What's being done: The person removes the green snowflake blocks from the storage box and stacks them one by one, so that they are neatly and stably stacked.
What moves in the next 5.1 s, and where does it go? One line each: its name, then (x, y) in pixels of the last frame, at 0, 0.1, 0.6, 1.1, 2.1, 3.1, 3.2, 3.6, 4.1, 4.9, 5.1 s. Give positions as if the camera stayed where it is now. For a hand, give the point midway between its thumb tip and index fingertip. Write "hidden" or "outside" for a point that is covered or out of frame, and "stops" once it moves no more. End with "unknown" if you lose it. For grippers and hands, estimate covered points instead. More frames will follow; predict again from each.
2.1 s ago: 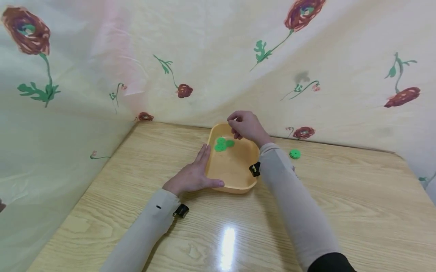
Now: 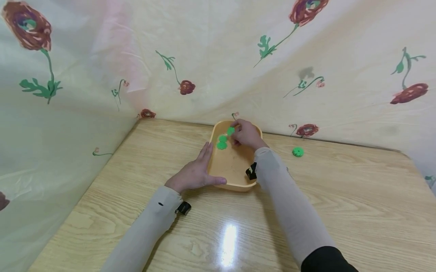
green snowflake block: (231, 131) (231, 131) (234, 131) (234, 131) (226, 124) (262, 137) (262, 136) (262, 136) (269, 131) (306, 149) (303, 149)
right hand: (238, 131) (238, 131) (237, 132) (238, 133) (233, 124) (271, 139) (271, 139) (271, 138) (278, 134) (315, 150) (312, 151)

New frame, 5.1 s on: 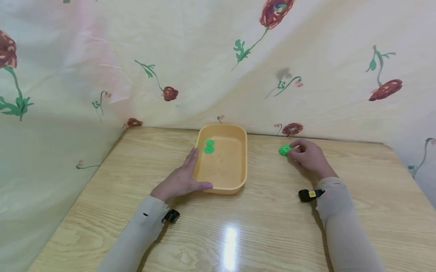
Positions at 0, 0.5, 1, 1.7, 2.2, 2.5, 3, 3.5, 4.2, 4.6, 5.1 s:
right hand: (297, 149) (295, 149) (295, 149) (295, 149) (294, 134) (286, 121) (251, 107) (224, 118) (219, 136) (218, 140) (225, 141)

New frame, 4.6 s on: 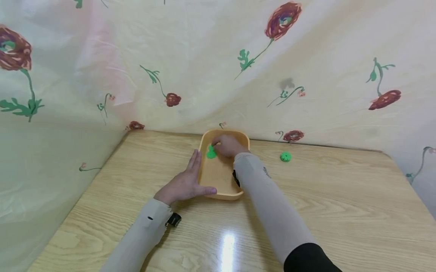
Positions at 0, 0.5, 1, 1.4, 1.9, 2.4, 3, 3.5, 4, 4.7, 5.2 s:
green snowflake block: (212, 148) (217, 148) (217, 140) (219, 120) (241, 123) (284, 133) (296, 150) (293, 156) (290, 157) stops
right hand: (220, 145) (227, 146) (225, 141) (225, 119) (248, 122) (291, 133) (304, 150) (302, 157) (298, 157) stops

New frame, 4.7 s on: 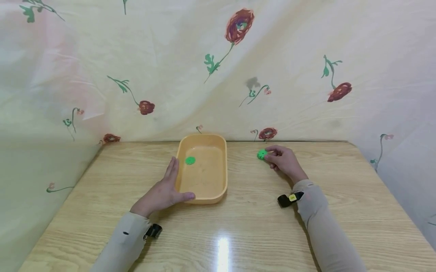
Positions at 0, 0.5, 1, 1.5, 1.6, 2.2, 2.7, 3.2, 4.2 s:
right hand: (272, 153) (272, 153) (275, 144) (259, 117) (250, 114) (200, 132) (197, 157) (197, 161) (198, 163)

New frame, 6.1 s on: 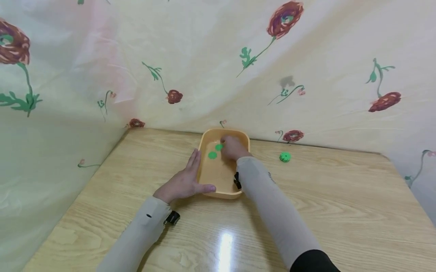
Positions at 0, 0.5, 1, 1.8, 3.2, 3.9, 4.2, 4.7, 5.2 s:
green snowflake block: (219, 147) (216, 149) (214, 152) (216, 123) (258, 143) (290, 152) stops
right hand: (229, 146) (226, 151) (225, 151) (225, 122) (266, 143) (300, 153) (297, 154) stops

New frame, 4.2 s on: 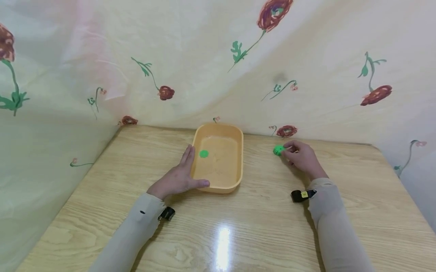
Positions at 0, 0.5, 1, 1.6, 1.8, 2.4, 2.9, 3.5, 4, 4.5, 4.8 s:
right hand: (290, 150) (289, 149) (289, 149) (291, 140) (286, 137) (259, 125) (228, 119) (212, 125) (211, 145) (212, 154) (214, 151)

